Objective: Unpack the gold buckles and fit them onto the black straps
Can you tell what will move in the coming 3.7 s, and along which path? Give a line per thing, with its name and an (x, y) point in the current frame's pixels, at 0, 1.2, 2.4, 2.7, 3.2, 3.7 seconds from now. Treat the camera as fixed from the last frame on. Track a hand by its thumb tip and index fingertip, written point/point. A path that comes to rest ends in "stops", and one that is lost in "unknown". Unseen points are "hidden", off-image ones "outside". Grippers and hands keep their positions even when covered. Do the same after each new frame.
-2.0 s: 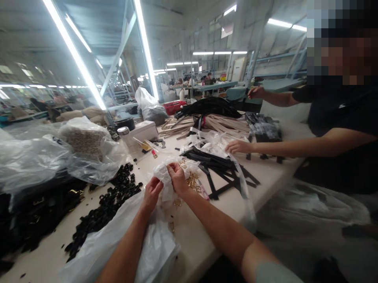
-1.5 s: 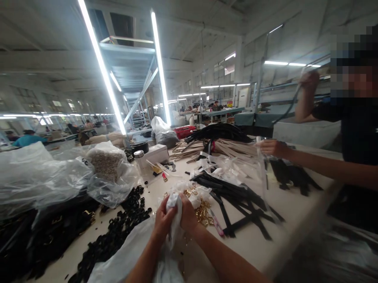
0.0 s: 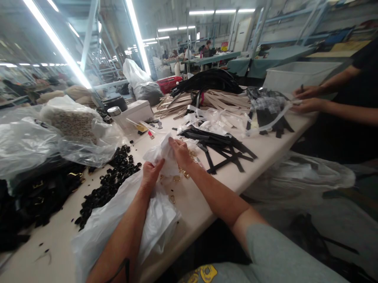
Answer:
white tissue wrapping sheet: (164, 157) (156, 133) (100, 256) (122, 231) (120, 214) (130, 216)
right hand: (169, 138)/(171, 148) (152, 100)/(160, 115) (123, 209)/(129, 195) (140, 214)/(145, 202) (145, 206)/(151, 196) (171, 192)/(176, 197)

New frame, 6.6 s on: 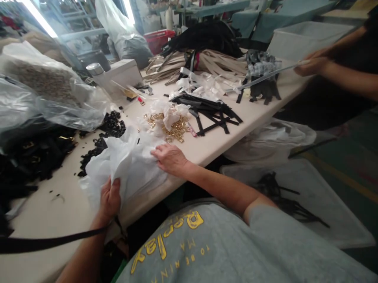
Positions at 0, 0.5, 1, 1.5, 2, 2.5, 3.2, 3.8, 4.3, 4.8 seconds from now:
white tissue wrapping sheet: (157, 126) (163, 131) (172, 136) (172, 136) (172, 136) (172, 136) (162, 122) (142, 107) (145, 116) (152, 116)
left hand: (116, 178)/(123, 173) (139, 186)/(141, 168) (137, 180)/(142, 170) (115, 152)/(100, 142) (146, 121)/(148, 120) (142, 108)/(142, 107) (141, 117)/(146, 120) (150, 119)/(152, 118) (134, 116)/(143, 112) (141, 114)/(151, 113)
right hand: (158, 160)/(153, 155) (177, 137)/(169, 125) (129, 176)/(133, 164) (137, 179)/(139, 163) (136, 177)/(139, 166) (138, 184)/(138, 164) (170, 124)/(170, 124) (147, 123)/(141, 112) (154, 109)/(151, 111) (154, 101)/(159, 109)

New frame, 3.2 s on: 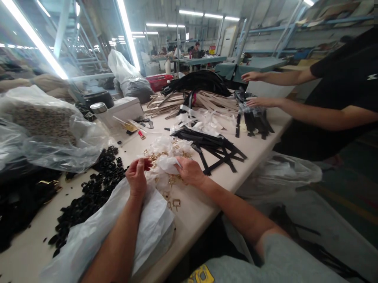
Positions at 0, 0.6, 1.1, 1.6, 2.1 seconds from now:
white tissue wrapping sheet: (167, 164) (147, 152) (149, 161) (157, 162) (160, 156)
left hand: (143, 159)/(148, 161) (153, 161)/(154, 158) (136, 158)/(144, 152) (144, 156)/(154, 153) (148, 169)/(144, 148)
right hand: (174, 164)/(173, 163) (149, 166)/(144, 154) (158, 151)/(154, 151) (159, 145)/(164, 150) (160, 123)/(163, 128)

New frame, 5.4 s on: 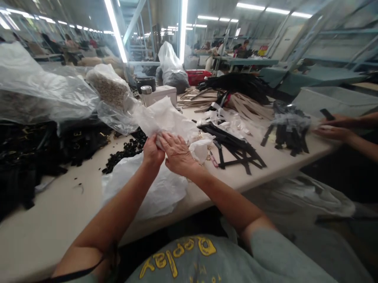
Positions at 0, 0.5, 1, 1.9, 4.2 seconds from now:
white tissue wrapping sheet: (164, 122) (138, 134) (139, 178) (147, 181) (147, 181)
left hand: (157, 135)/(157, 133) (139, 152)/(139, 148) (112, 145)/(118, 146) (148, 215)/(154, 188) unknown
right hand: (166, 156)/(158, 138) (168, 153)/(154, 144) (159, 200)/(149, 199) (179, 173)/(175, 174) (131, 203)/(128, 204)

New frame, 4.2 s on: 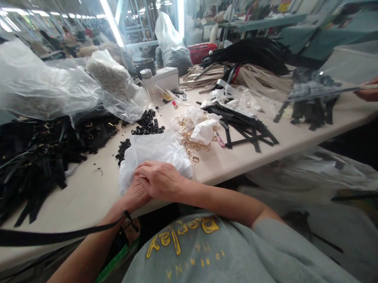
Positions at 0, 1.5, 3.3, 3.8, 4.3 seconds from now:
right hand: (141, 178)/(139, 179) (212, 81)/(218, 60) (172, 175)/(173, 173) unknown

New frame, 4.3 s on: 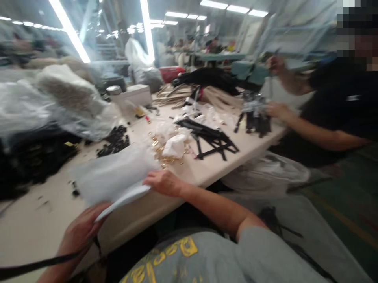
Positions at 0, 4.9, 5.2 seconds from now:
stack of white tissue sheets: (115, 182) hidden (103, 170)

